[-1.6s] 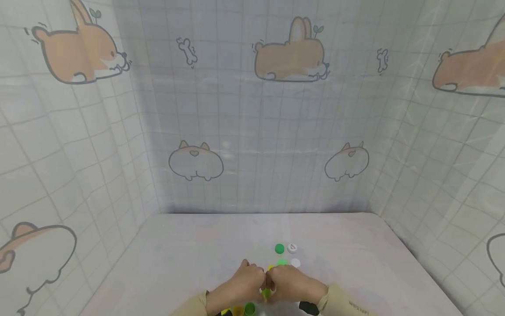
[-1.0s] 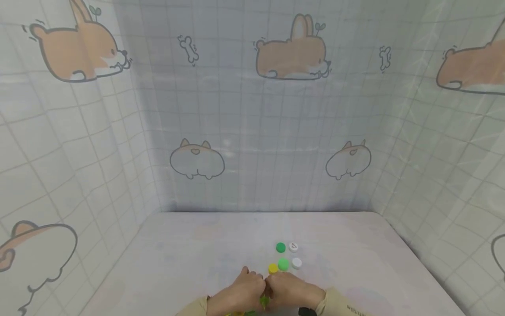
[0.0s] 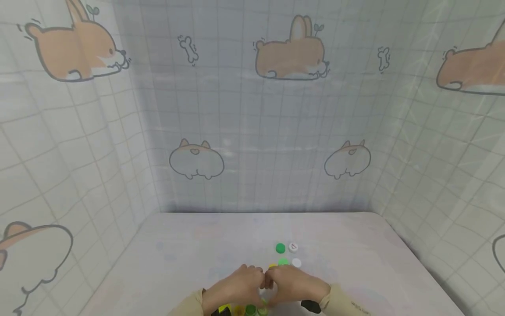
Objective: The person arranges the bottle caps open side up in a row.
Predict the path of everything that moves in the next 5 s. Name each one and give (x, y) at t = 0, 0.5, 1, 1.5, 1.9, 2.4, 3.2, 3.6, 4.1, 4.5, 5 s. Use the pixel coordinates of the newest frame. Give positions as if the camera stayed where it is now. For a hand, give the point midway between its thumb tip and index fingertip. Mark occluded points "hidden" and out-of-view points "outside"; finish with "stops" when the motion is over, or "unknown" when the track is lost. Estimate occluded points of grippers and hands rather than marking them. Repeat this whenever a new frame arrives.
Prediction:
yellow bottle cap: (273, 266) (273, 266) (273, 266) (273, 266) (273, 266) (274, 268) (273, 267) (273, 265) (271, 257) (273, 252) (273, 249)
left hand: (259, 303) (264, 281) (262, 260) (264, 258) (268, 263) (268, 272) (264, 273) (264, 272) (263, 264) (262, 258) (261, 252)
right hand: (258, 301) (267, 280) (275, 258) (276, 256) (273, 265) (272, 270) (267, 273) (266, 272) (264, 264) (266, 257) (265, 253)

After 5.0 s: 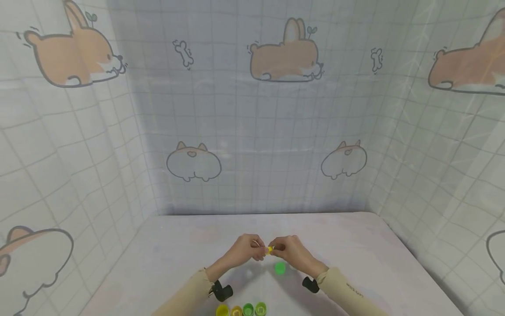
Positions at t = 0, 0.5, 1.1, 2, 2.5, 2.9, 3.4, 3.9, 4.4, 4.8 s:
yellow bottle cap: (270, 249) (266, 248) (267, 251) (275, 267) (277, 287) (275, 297) (273, 300) stops
left hand: (259, 253) (258, 251) (260, 258) (269, 273) (272, 296) (271, 304) (267, 306) (271, 306) (268, 283) (266, 263)
right hand: (263, 253) (260, 252) (260, 256) (272, 273) (275, 293) (269, 303) (268, 305) (267, 304) (272, 283) (280, 255)

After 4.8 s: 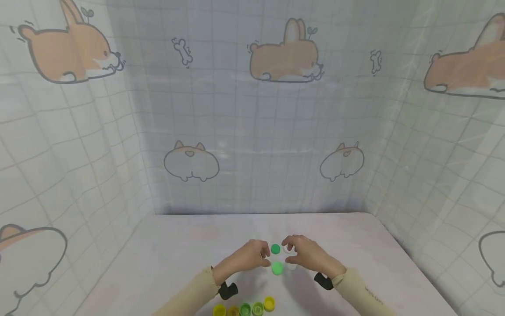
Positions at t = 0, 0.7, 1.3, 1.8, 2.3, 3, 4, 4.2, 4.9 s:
light green bottle cap: (277, 268) (277, 268) (279, 266) (279, 264) (278, 263) (275, 257) (272, 252) (274, 252) (271, 256)
left hand: (263, 264) (269, 266) (270, 274) (271, 274) (270, 271) (267, 264) (263, 259) stops
right hand: (277, 257) (276, 264) (274, 273) (273, 273) (272, 272) (268, 263) (265, 258) stops

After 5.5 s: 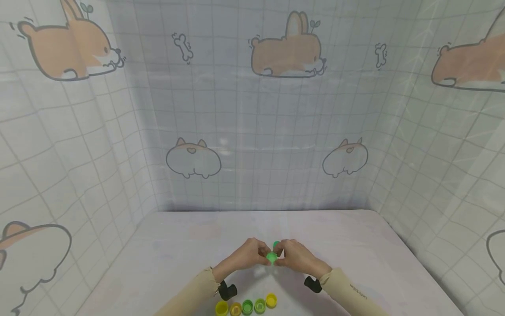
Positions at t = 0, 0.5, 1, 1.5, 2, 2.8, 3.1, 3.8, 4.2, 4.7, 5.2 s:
light green bottle cap: (271, 257) (277, 261) (283, 278) (282, 288) (281, 292) (281, 297) stops
left hand: (265, 263) (270, 268) (277, 286) (276, 297) (273, 302) (274, 307) (274, 306) (273, 282) (267, 262) (262, 249) (266, 243)
right hand: (266, 263) (273, 268) (280, 285) (278, 295) (274, 299) (275, 304) (275, 304) (274, 282) (277, 259) (282, 247) (278, 240)

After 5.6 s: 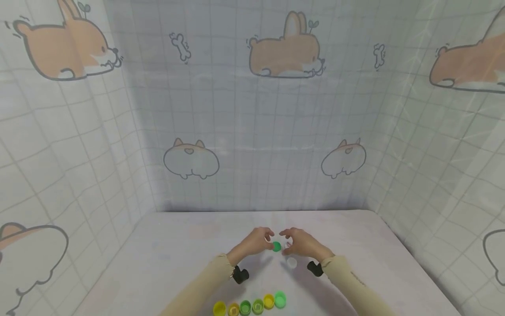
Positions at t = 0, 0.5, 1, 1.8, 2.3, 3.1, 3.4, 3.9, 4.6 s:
dark green bottle cap: (276, 247) (277, 246) (277, 247) (275, 248) (271, 243) (271, 240) (268, 243) (271, 245) (281, 261)
left hand: (267, 244) (269, 251) (268, 252) (268, 255) (265, 249) (262, 242) (262, 247) (263, 250) (275, 268)
right hand: (275, 247) (276, 253) (273, 251) (272, 253) (267, 248) (265, 245) (263, 246) (265, 250) (277, 267)

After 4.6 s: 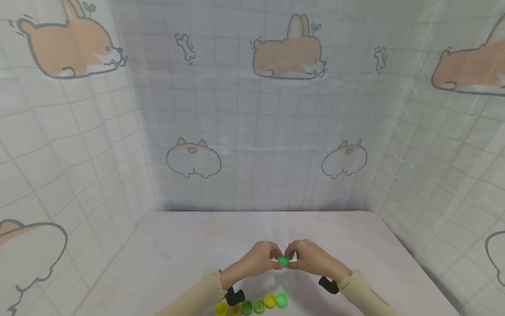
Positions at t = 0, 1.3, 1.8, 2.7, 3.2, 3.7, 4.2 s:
dark green bottle cap: (283, 260) (294, 297) stops
left hand: (276, 267) (287, 304) (288, 306) (285, 292) (281, 256) (275, 245) (278, 255)
right hand: (279, 266) (287, 304) (287, 305) (289, 290) (290, 254) (293, 245) (290, 254)

